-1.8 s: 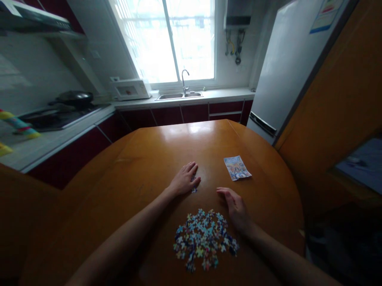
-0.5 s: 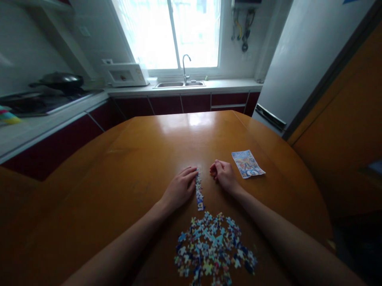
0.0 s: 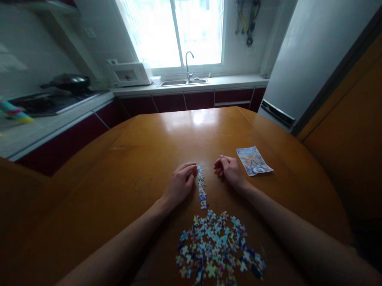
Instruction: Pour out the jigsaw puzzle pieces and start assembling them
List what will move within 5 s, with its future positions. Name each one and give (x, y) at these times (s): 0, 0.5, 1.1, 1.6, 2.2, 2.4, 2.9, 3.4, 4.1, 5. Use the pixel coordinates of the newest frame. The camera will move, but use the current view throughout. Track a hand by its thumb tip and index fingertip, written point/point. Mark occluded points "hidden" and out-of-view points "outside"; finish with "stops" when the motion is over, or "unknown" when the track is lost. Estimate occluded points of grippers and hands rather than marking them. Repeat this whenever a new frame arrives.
right hand: (220, 154)/(217, 166) (218, 160)/(216, 167) (215, 193)/(211, 197) (208, 219)/(204, 224) (208, 220)/(207, 223) (207, 221)/(207, 224) (211, 205)/(205, 211) (213, 200)/(211, 204) (231, 198)/(232, 198) (237, 207)/(231, 208)

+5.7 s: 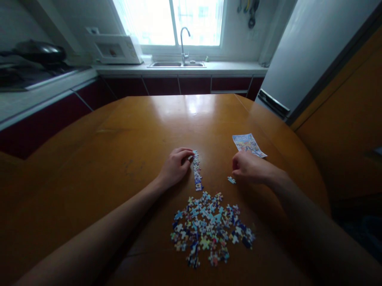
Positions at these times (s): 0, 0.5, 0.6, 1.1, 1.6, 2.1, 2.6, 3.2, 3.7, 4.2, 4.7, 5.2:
light blue jigsaw piece: (232, 180) (219, 167) (217, 165) (205, 153) (199, 152) stops
right hand: (235, 174)/(234, 176) (233, 179)/(230, 181) (232, 177)/(230, 179) (206, 151)/(206, 150) (200, 149)/(199, 150) (200, 150)/(200, 152) (209, 147)/(205, 146) (205, 150)/(199, 153) stops

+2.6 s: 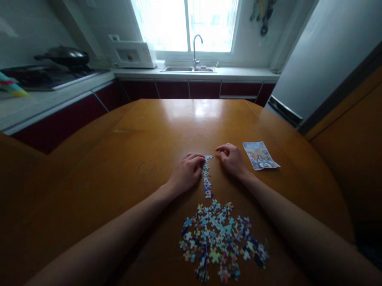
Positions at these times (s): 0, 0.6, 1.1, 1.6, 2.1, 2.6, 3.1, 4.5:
right hand: (220, 152)/(215, 151) (215, 156)/(209, 158) (214, 155)/(208, 157) (215, 156)/(209, 157) (216, 154)/(211, 156) stops

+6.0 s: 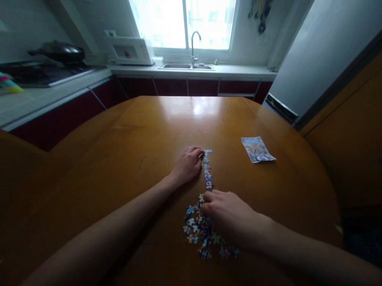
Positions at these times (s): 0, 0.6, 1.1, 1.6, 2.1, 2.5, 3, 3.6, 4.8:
pale multicolored jigsaw piece: hidden hidden hidden (210, 168) (215, 149) (213, 148) (217, 147) (212, 151) (210, 152)
right hand: (210, 219)/(209, 220) (209, 233)/(205, 222) (211, 232)/(204, 223) (211, 171)/(212, 176) (213, 146)/(213, 146) (212, 147)/(213, 148) (217, 144)/(218, 146) (214, 151)/(209, 151) (210, 152)/(209, 153)

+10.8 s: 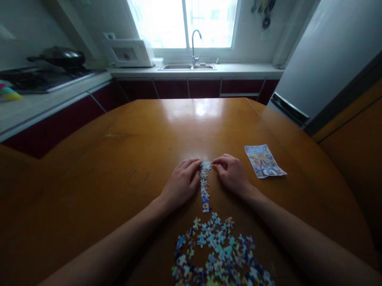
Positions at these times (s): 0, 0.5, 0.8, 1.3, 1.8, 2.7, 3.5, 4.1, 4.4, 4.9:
right hand: (217, 165)/(212, 166) (215, 166)/(210, 167) (213, 167)/(208, 169) (213, 167)/(209, 169) (216, 166)/(210, 167) (220, 162)/(213, 163) (222, 162)/(215, 163) (220, 160)/(214, 159) (228, 158)/(222, 154) (229, 191)/(225, 189)

